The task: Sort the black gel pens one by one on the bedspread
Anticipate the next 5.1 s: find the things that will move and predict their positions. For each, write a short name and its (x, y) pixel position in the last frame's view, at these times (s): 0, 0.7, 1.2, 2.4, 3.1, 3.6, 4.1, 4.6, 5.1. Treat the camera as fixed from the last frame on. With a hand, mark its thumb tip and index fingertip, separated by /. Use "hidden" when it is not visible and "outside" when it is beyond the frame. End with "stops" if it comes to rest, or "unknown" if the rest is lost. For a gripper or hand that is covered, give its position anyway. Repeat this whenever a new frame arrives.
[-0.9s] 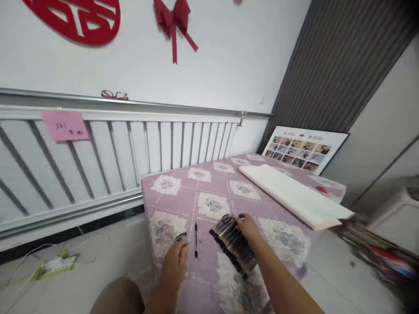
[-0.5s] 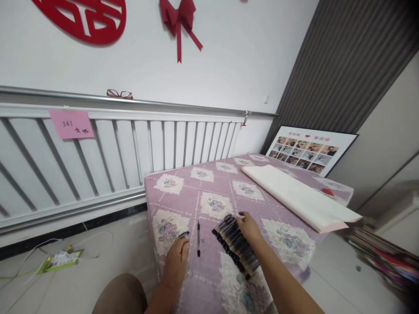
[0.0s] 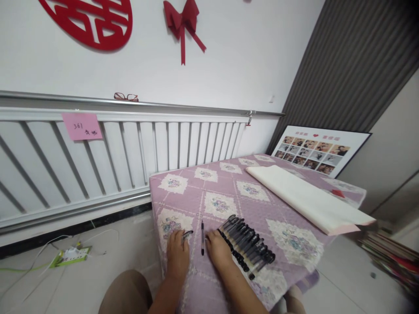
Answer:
black gel pen: (202, 237) (203, 238) (204, 241) (199, 256) stops
small silver pen tip cone: (211, 244) (216, 251) (219, 247) (218, 252) (214, 258) stops
left hand: (183, 240)/(184, 230) (205, 253)/(203, 246) (194, 247)/(195, 250) (199, 256)/(204, 255) stops
right hand: (209, 239)/(204, 238) (217, 250)/(214, 250) (220, 250)/(215, 243) (217, 251)/(214, 248) (213, 259)/(209, 256) (213, 261)/(210, 259) (213, 260)/(210, 259) (212, 258)/(210, 260) (211, 259)/(210, 250)

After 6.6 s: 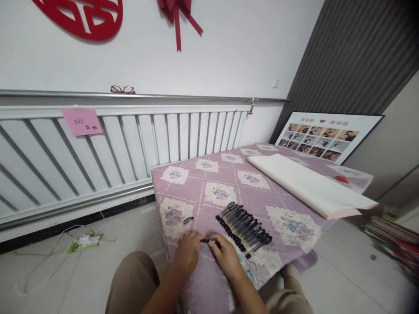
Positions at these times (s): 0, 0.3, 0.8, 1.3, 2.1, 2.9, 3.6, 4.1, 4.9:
black gel pen: (198, 240) (198, 240) (202, 242) (202, 243) (201, 239) (204, 238) (207, 239) (207, 242) (242, 218)
clear pen cap with black clip: (188, 220) (188, 220) (188, 220) (192, 218) (221, 234) (219, 234) (217, 236) (216, 239) hidden
left hand: (200, 241)/(205, 242) (200, 241)/(205, 241) (182, 226)/(184, 219) (186, 222)/(189, 222) (188, 242)/(191, 242) (187, 242)/(191, 242) (193, 245)/(198, 240) (197, 247)/(202, 248) (197, 246)/(201, 246)
right hand: (210, 241)/(208, 241) (210, 241)/(209, 242) (217, 236)/(215, 232) (217, 236)/(214, 234) (226, 234)/(223, 231) (224, 234)/(223, 230) (221, 235)/(219, 231) (221, 236)/(218, 232) (250, 207)/(250, 205)

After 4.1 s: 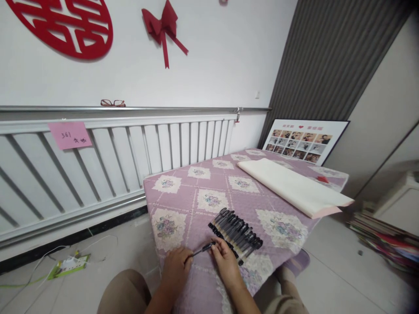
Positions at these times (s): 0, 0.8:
black gel pen: (199, 251) (233, 223)
right hand: (212, 244)/(209, 239) (240, 212)/(239, 210)

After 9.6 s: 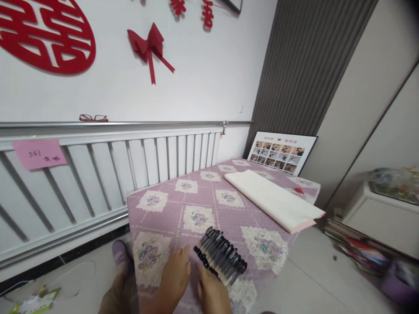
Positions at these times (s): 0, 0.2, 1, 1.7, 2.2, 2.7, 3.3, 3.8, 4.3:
black gel pen: (204, 238) (204, 238) (206, 237) (204, 239) (176, 261) (172, 261) (173, 259) (173, 259) (171, 265)
left hand: (186, 264)/(189, 245) (186, 273)/(192, 265) (211, 250)/(211, 246) (213, 250)/(214, 250) (181, 259)/(181, 263) (178, 260)/(177, 262) (179, 260)/(177, 260) (179, 261)/(177, 260) (175, 261)/(177, 263)
right hand: (204, 280)/(196, 262) (199, 302)/(192, 298) (198, 301)/(191, 292) (198, 299)/(192, 293) (198, 290)/(194, 286) (185, 272)/(182, 283) (186, 273)/(183, 280) (187, 275)/(184, 275) (188, 273)/(186, 272)

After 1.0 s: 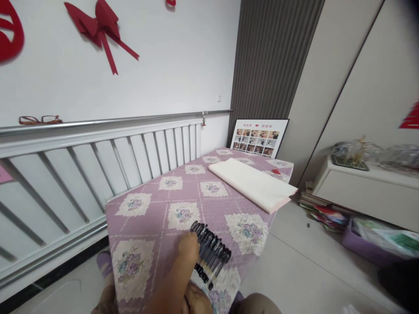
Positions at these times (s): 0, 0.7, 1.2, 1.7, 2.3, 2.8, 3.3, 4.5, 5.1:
black gel pen: (190, 232) (188, 235) (159, 264) (153, 265) (155, 263) (155, 263) (153, 269) (151, 285) (152, 281)
left hand: (196, 244)/(195, 240) (197, 244)/(198, 243) (165, 260)/(165, 265) (160, 264)/(160, 265) (160, 263)/(160, 263) (160, 265)/(160, 263) (156, 265)/(160, 265) (152, 287)/(157, 283) (152, 283)/(160, 277)
right hand: (184, 299)/(176, 292) (184, 297)/(177, 292) (182, 290)/(178, 285) (167, 274)/(166, 285) (169, 275)/(167, 282) (170, 276)/(169, 277) (171, 274)/(170, 273) (177, 270)/(178, 266) (167, 276)/(166, 281)

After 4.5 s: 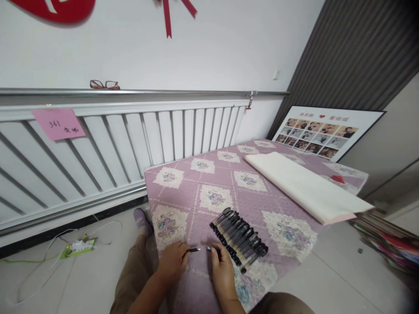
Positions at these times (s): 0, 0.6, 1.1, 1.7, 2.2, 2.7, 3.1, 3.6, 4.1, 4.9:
black gel pen: (187, 251) (188, 249) (189, 251) (188, 251) (187, 250) (189, 251) (189, 251) (188, 249) (185, 246) (182, 242)
small silver pen tip cone: (199, 249) hidden hidden hidden hidden (202, 254) (205, 254) (208, 253) (210, 250) (199, 249)
left hand: (188, 254)/(192, 252) (188, 250)/(195, 248) (190, 253)/(195, 251) (190, 252)/(195, 251) (190, 252)/(195, 251) (190, 252)/(195, 251) (190, 252)/(195, 251) (187, 251)/(193, 249) (183, 250)/(191, 245) (182, 245)/(187, 240)
right hand: (213, 248)/(212, 245) (205, 251)/(201, 253) (203, 253)/(200, 257) (203, 252)/(201, 260) (202, 252)/(201, 256) (202, 257)/(202, 250) (202, 253)/(200, 258) (205, 254)/(203, 251) (209, 251)/(207, 247) (215, 242)/(210, 233)

